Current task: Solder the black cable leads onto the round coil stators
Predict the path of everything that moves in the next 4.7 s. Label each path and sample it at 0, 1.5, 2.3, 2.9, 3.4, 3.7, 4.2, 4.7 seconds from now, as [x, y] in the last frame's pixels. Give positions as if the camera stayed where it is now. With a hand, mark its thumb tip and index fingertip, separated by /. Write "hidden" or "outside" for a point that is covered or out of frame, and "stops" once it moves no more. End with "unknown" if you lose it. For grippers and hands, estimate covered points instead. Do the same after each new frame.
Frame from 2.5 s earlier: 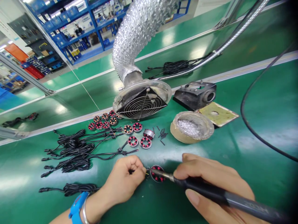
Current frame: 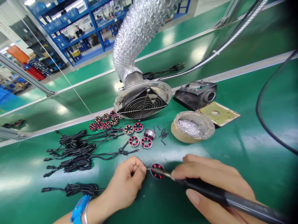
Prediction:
soldering iron: [219, 195] [181, 187] [177, 188] [178, 183] [228, 199] [223, 198] [221, 194] [219, 189]
left hand: [149, 165]/[142, 176] [147, 165]/[142, 178] [152, 171]/[143, 181] [146, 174]/[143, 178] [146, 174]/[144, 178] [148, 173]/[144, 178] [149, 172]/[144, 179] [152, 171]/[145, 178]
right hand: [190, 183]/[179, 182] [162, 172]/[154, 175] [158, 178]/[151, 176] [163, 172]/[151, 169] [197, 186]/[186, 187] [192, 185]/[182, 188] unknown

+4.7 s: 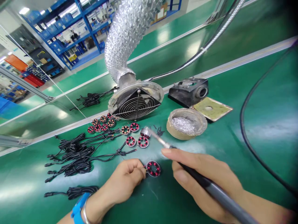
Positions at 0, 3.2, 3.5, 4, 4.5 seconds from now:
soldering iron: [205, 183] hidden hidden hidden [195, 163]
coiled black cable: [78, 192] hidden hidden outside outside
bundle of black cables: [91, 100] [63, 114] [44, 121] outside [87, 168]
thin silver solder wire: [72, 103] hidden hidden hidden [107, 113]
left hand: [148, 170]/[142, 177] [83, 103]/[81, 101] unknown

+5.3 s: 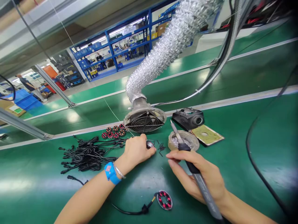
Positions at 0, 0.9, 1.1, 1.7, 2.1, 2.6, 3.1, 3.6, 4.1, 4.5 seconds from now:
soldering iron: [195, 172] [204, 171] [182, 175] [169, 183] [170, 183] [173, 178] [172, 180] [172, 181] hidden hidden
round red coil stator: [149, 145] [157, 173] [161, 181] [155, 181] [156, 180] [158, 177] [157, 176] [158, 176] hidden hidden
thin silver solder wire: [112, 111] [115, 96] [109, 108] [105, 113] [112, 112] [111, 112] [103, 113] [103, 116] [105, 114] [97, 111]
left hand: [153, 148]/[144, 142] [164, 182]/[162, 167] [151, 181]/[158, 171] [148, 189]/[148, 200] [147, 178]/[148, 183] [150, 185]/[151, 183] [158, 173]/[148, 182] [151, 173]/[147, 182] [153, 176]/[150, 181] [90, 160]/[92, 156]
right hand: [173, 160]/[172, 157] [179, 158]/[179, 155] [172, 168]/[164, 163] [165, 185]/[152, 174] [163, 183]/[154, 175] [164, 180]/[158, 171] stops

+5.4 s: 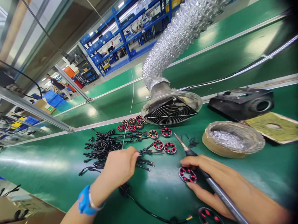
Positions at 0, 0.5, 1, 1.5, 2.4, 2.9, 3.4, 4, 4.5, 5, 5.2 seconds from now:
soldering iron: [207, 178] [208, 179] [228, 189] [215, 179] [222, 177] [214, 178] [221, 179] [250, 179] [249, 180] [246, 191] [255, 193]
round red coil stator: [188, 175] [188, 175] [188, 175] [181, 171] [185, 172] stops
coiled black cable: [114, 165] [110, 166] [117, 172] [119, 172] [122, 171] [123, 171] [123, 169] stops
thin silver solder wire: [133, 100] [123, 97] [129, 90] [120, 94] [124, 93] [118, 97] [118, 97] [121, 99] stops
left hand: [133, 156]/[132, 159] [138, 156]/[136, 157] [171, 175]/[169, 176] [174, 164]/[171, 174] [174, 164]/[172, 177] [178, 172]/[175, 180] [175, 163]/[167, 172] [172, 162]/[168, 170] stops
right hand: [192, 177]/[182, 166] [194, 176]/[183, 165] [197, 174]/[189, 169] [186, 167]/[182, 161] [191, 166]/[184, 159] [188, 165]/[180, 164] [197, 166]/[182, 154] [216, 170]/[209, 169] [214, 172]/[206, 170] [216, 179]/[204, 175] [220, 179]/[208, 174]

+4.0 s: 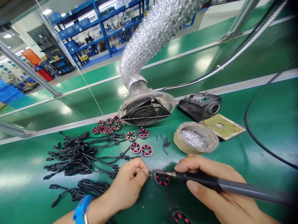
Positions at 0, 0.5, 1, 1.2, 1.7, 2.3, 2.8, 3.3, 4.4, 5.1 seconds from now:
soldering iron: [217, 184] [216, 186] [216, 201] [225, 204] [196, 190] [213, 212] [214, 215] [220, 205] [178, 189] [177, 181]
round red coil stator: [162, 179] [162, 179] [162, 179] [162, 179] [162, 179] [162, 179] [162, 179] [162, 179] [156, 176] [159, 172]
right hand: [188, 176]/[182, 176] [186, 178]/[180, 178] [189, 187]/[180, 188] [192, 188]/[184, 187] [172, 175]/[160, 168] [185, 190]/[167, 180] [190, 195]/[174, 192] [187, 183]/[172, 170] [160, 174]/[151, 174] [162, 171]/[155, 163]

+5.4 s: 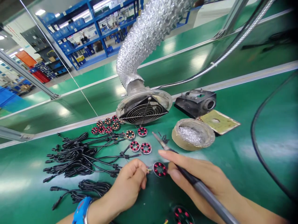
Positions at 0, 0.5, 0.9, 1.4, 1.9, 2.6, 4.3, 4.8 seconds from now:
soldering iron: [197, 184] [219, 192] [217, 200] [229, 200] [185, 196] [185, 183] hidden hidden
left hand: [149, 164]/[144, 176] [148, 165]/[144, 177] [148, 165]/[145, 177] [149, 164]/[145, 177] [149, 169]/[148, 185] [156, 169]/[145, 179] [155, 167]/[144, 175] [155, 166]/[144, 175]
right hand: [174, 169]/[160, 158] [191, 182]/[181, 182] [193, 187]/[179, 184] [197, 184]/[180, 172] [163, 174]/[151, 176] [162, 177]/[154, 170] unknown

